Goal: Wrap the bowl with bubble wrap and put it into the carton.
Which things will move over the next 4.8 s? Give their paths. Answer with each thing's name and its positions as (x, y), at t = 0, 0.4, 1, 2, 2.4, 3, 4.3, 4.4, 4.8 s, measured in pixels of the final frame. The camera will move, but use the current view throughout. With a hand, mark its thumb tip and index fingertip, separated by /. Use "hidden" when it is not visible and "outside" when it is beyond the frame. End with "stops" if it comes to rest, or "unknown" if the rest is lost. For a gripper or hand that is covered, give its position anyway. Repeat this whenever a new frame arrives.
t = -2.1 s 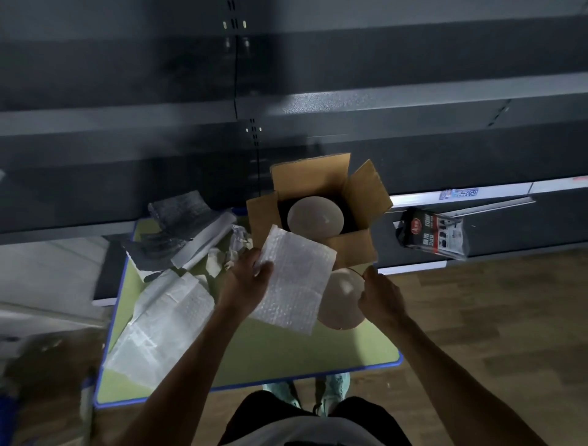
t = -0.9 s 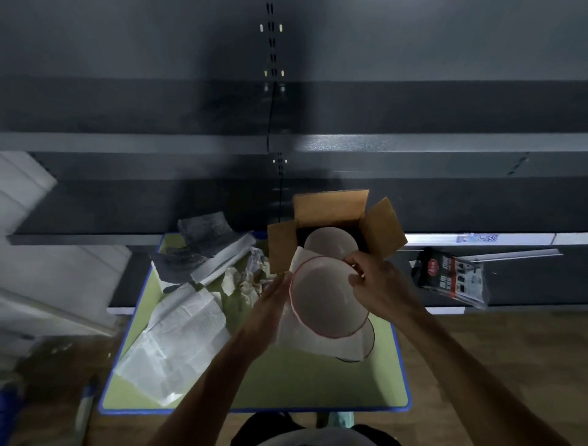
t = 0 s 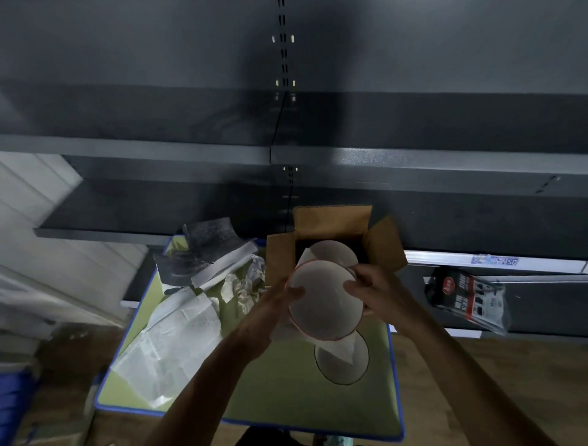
white bowl with red rim: (324, 300) (332, 268) (335, 257) (331, 260) stops
white bubble wrap sheet: (329, 344) (337, 309) (331, 285) hidden hidden hidden hidden hidden hidden
left hand: (306, 288)/(309, 274) (313, 250)/(311, 253) (317, 249)/(312, 246) (318, 237)/(317, 234) unknown
right hand: (347, 284)/(343, 279) (354, 252)/(352, 249) stops

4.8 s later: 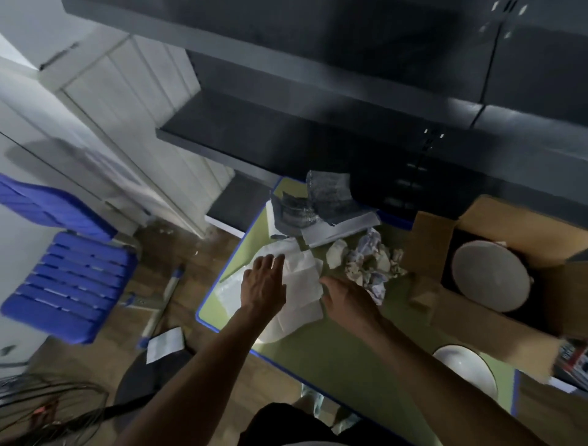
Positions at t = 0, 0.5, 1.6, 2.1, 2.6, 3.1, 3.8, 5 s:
white bowl with dark rim: (467, 372) (467, 372) (466, 375) (457, 369) (506, 413) (473, 420) (491, 425) (509, 269)
white bubble wrap sheet: (296, 292) (291, 295) (413, 395) (425, 407) (420, 394) (431, 426) outside (499, 306)
left hand: (286, 284)/(281, 253) (280, 262)/(283, 258) (400, 349)/(382, 348) (419, 361)/(398, 356) (402, 348)/(394, 346) (439, 385)/(450, 378) (483, 403)/(487, 392) (479, 242)/(481, 256)
right hand: (323, 292)/(320, 277) (316, 282)/(321, 284) (483, 399)/(477, 384) (480, 396)/(497, 363) (548, 432)/(549, 408) (508, 411)/(512, 408) (532, 413)/(526, 397) (553, 284)/(551, 262)

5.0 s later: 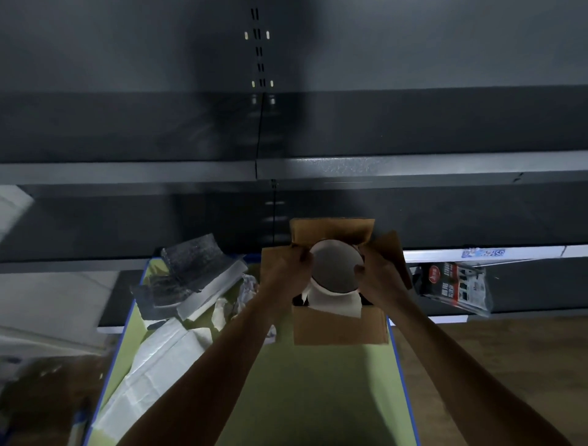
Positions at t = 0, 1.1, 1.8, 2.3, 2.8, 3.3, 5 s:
white bubble wrap sheet: (333, 303) (309, 301) (310, 298) (311, 299) (311, 299) (311, 298) hidden
left hand: (304, 258)/(308, 269) (309, 261)/(308, 238) (311, 249)/(313, 248) (313, 256)/(313, 252) (316, 264)/(310, 250) (313, 250)/(308, 251) (313, 254)/(311, 254)
right hand: (360, 267)/(356, 250) (352, 284)/(349, 262) (352, 274)/(348, 257) (355, 275)/(349, 258) (353, 282)/(354, 258) (351, 278)/(354, 262) (350, 279)/(351, 271)

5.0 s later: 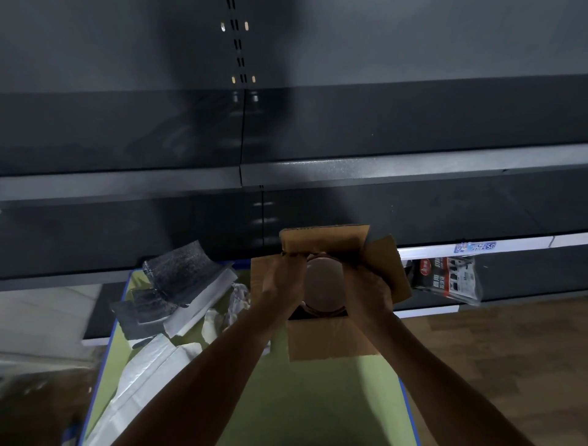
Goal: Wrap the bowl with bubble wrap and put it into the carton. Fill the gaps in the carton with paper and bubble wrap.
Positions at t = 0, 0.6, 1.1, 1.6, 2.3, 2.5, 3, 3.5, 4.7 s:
white packing sheet: hidden hidden hidden (201, 303) (201, 303) (201, 303) (201, 303) (204, 299) (193, 378)
left hand: (305, 261)/(304, 260) (307, 262)/(303, 266) (299, 283)/(302, 275) (209, 348)/(207, 326) (171, 381)/(162, 355) (169, 357)/(154, 334) (170, 339)/(162, 317) (177, 327)/(166, 304) (165, 344)/(163, 328)
right hand: (345, 285)/(345, 277) (346, 291)/(351, 272) (325, 292)/(324, 265) (241, 341)/(225, 315) (213, 367)/(203, 349) (203, 359)/(198, 352) (202, 335)/(193, 323) (204, 331)/(201, 322) (203, 352)/(197, 331)

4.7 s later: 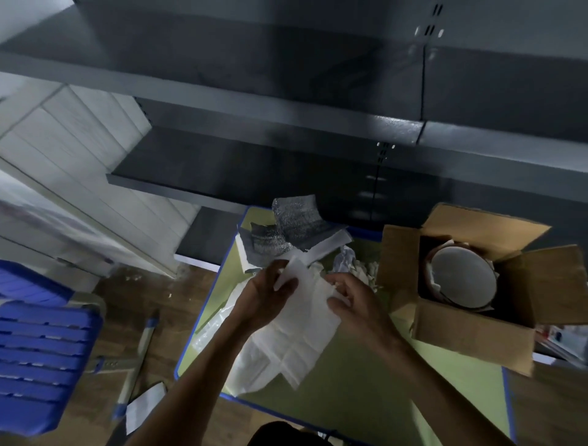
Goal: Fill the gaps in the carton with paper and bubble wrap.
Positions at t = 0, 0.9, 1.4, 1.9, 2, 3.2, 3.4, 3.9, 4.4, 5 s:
white packing sheet: (301, 317) (475, 264) (533, 258) (544, 269) (535, 270) (510, 268) (498, 273) (501, 275) (503, 278) (505, 281)
left hand: (294, 278)/(291, 262) (442, 280)/(454, 238) (534, 232)/(510, 234) (527, 246)/(507, 251) (523, 250)/(503, 255) (504, 248)/(526, 255) (496, 256)/(514, 257) (499, 257)/(523, 255) (506, 261)/(522, 262) (458, 249)/(464, 249)
right hand: (328, 298)/(324, 276) (523, 271)/(520, 257) (573, 297)/(563, 275) (579, 300)/outside (575, 299)/(584, 259) (532, 291)/(527, 280) (508, 302)/(506, 292) (512, 293)/(510, 294) (507, 300)/(505, 303) (500, 299)/(501, 295)

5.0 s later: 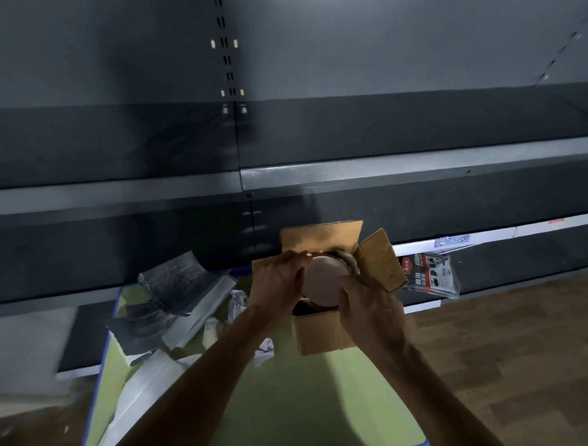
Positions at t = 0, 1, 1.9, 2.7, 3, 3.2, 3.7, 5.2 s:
white packing sheet: hidden (161, 410) (177, 368) (336, 270) (389, 267) (395, 271) (368, 272) (352, 264)
left hand: (305, 264)/(311, 260) (180, 434)/(145, 400) (146, 359)/(151, 346) (306, 270)/(299, 249) (347, 256)/(357, 246) (351, 259)/(366, 249) (341, 256)/(351, 254) (345, 252)/(349, 253)
right hand: (344, 292)/(345, 288) (193, 406)/(184, 378) (193, 346)/(192, 328) (369, 273)/(354, 259) (424, 269)/(402, 243) (422, 266)/(405, 244) (392, 259)/(386, 247) (352, 273)/(358, 273)

